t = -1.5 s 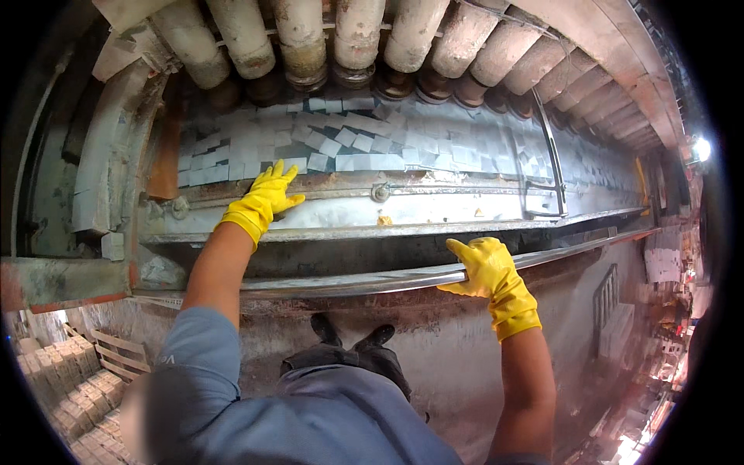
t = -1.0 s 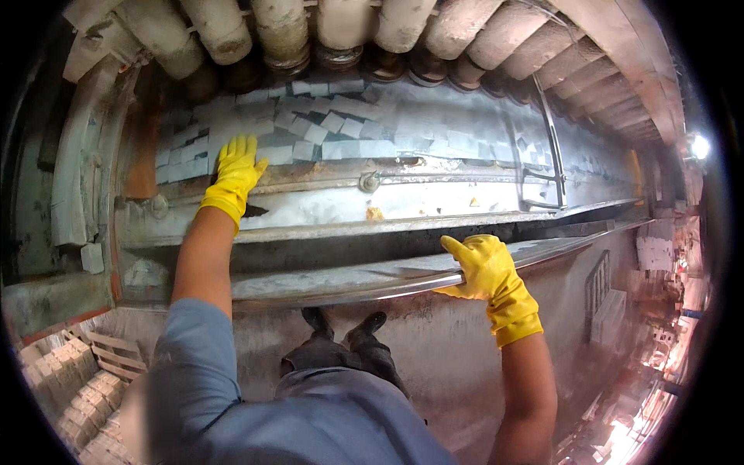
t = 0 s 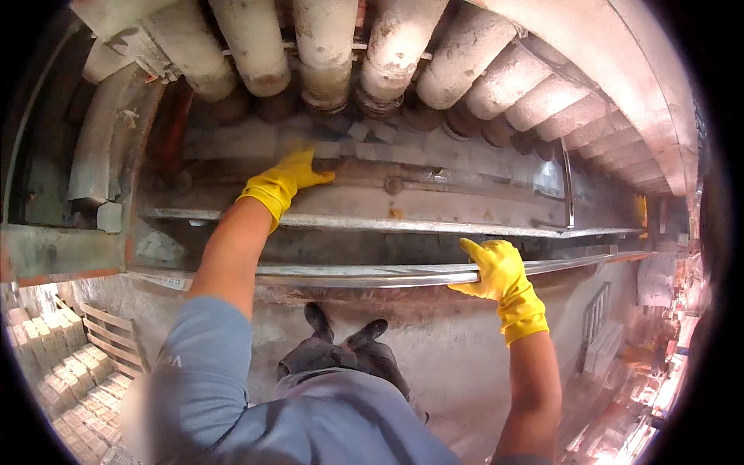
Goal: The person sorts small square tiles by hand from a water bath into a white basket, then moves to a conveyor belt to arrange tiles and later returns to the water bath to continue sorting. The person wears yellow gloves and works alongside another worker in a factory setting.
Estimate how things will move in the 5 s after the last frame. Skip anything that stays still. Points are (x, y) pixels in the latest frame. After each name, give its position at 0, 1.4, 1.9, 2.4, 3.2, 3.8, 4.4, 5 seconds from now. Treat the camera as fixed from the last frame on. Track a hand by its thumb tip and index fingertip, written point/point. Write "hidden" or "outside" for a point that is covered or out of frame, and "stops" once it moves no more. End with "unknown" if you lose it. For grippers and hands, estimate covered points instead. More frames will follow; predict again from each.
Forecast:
long metal splash guard panel: (409, 276) (423, 279) (418, 266) (421, 269) (428, 279) (429, 278) (425, 276) (423, 275)
left hand: (325, 172)/(316, 145) (200, 199)/(184, 200) (205, 203)/(187, 201) (278, 198)/(276, 167) (373, 116)/(353, 109) (363, 135)/(357, 109) (331, 137)/(313, 110) (318, 158)/(291, 133)
right hand: (456, 280)/(467, 241) (473, 235)/(486, 208) (518, 228)/(522, 218) (521, 242)/(523, 245) (518, 262)/(524, 252) (519, 259)/(523, 249) (519, 257)/(523, 246) (520, 252)/(522, 244)

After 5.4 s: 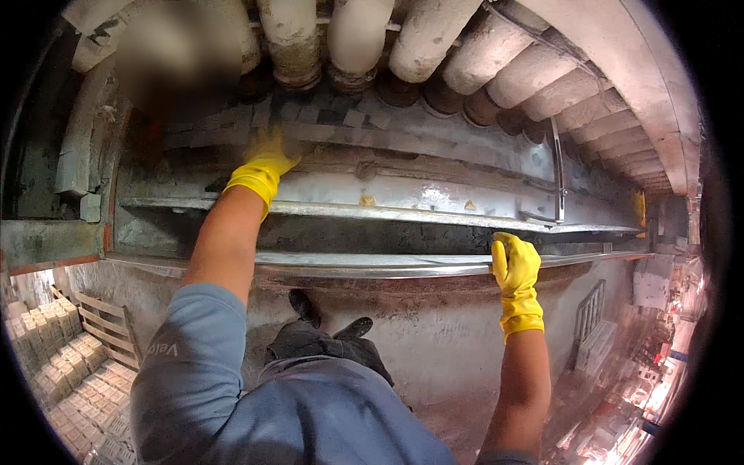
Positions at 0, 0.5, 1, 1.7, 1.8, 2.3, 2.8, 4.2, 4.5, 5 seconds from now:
long metal splash guard panel: (389, 266) (388, 247) (380, 237) stops
left hand: (295, 156)/(275, 127) (210, 193)/(197, 168) (174, 188)/(160, 192) (164, 184)/(152, 188) (171, 182)/(158, 187) (173, 185)/(160, 190) (175, 189)/(164, 195) stops
right hand: (493, 242)/(500, 234) (488, 234)/(495, 229) (487, 225)/(494, 210) (531, 201)/(549, 197) (532, 202)/(549, 198) (535, 200)/(547, 199) (535, 201)/(546, 202) (539, 215)/(547, 215) stops

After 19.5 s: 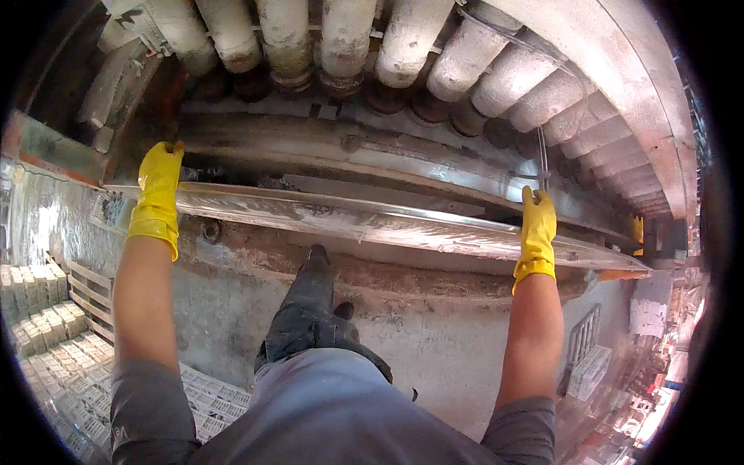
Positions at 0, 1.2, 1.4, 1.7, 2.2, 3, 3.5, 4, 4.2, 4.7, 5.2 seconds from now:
left hand: (180, 143)/(169, 150) (186, 145)/(173, 151) (187, 143)/(176, 151) (187, 144)/(176, 151) (192, 139)/(184, 148) (149, 304)/(148, 295) (98, 260)/(100, 259) (71, 161)/(66, 155) (77, 136)/(74, 134) (70, 140)/(68, 138) (71, 141)/(69, 140)
right hand: (526, 187)/(537, 192) (527, 188)/(536, 194) (527, 189)/(537, 195) (527, 188)/(537, 194) (528, 191)/(539, 194) (173, 147)/(185, 141) (242, 146)/(267, 133) (164, 234)/(179, 231) (106, 190)/(117, 180) (175, 91)/(190, 79) (189, 95)/(208, 94)

